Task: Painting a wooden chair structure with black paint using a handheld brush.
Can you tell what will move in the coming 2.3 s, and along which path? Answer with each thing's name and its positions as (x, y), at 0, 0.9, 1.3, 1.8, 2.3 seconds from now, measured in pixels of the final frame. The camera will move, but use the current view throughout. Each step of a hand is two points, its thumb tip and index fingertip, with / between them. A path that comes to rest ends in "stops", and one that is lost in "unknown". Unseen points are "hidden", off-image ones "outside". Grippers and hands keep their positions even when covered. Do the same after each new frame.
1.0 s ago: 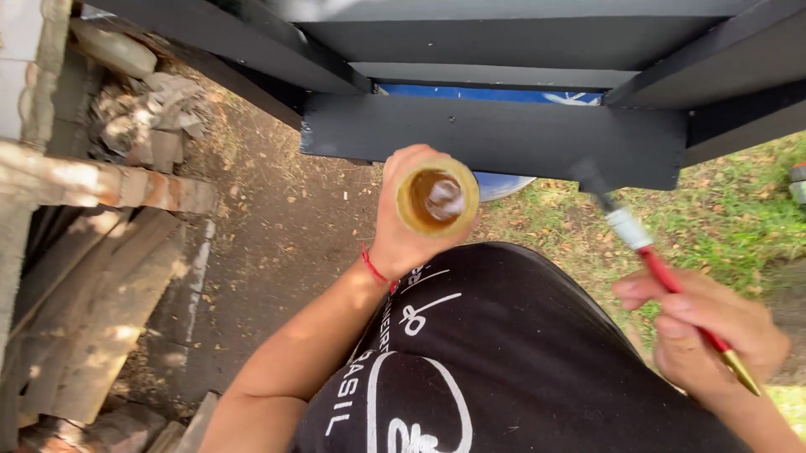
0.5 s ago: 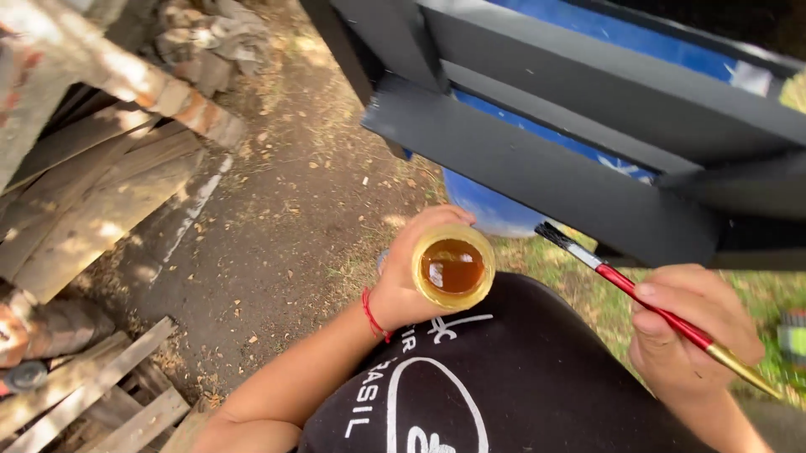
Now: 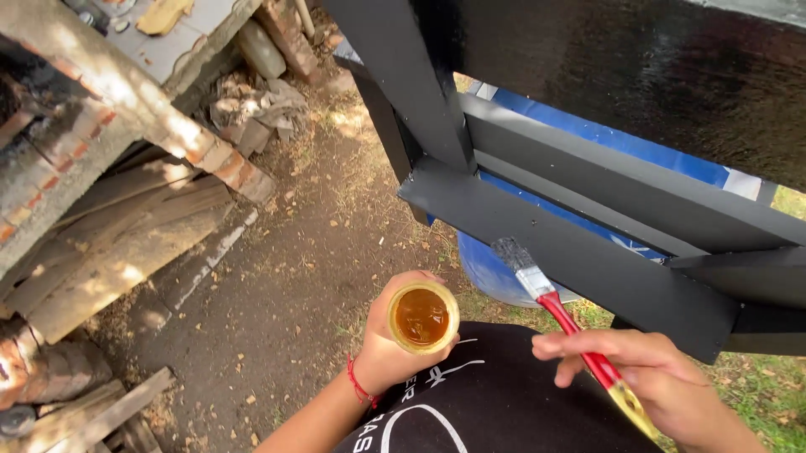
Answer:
red-handled paintbrush: (562, 316) (503, 155) (484, 150) (474, 98) (473, 129)
open jar of amber varnish: (423, 317) (323, 227) (324, 229) (331, 230) (334, 223)
left hand: (459, 336)/(435, 283) (353, 253)/(345, 202) (355, 254)/(348, 204) (361, 255)/(354, 205) (363, 248)/(357, 199)
right hand: (606, 362)/(556, 343) (518, 193)/(516, 146) (514, 202)/(502, 148) (517, 155)/(497, 99) (510, 192)/(499, 128)

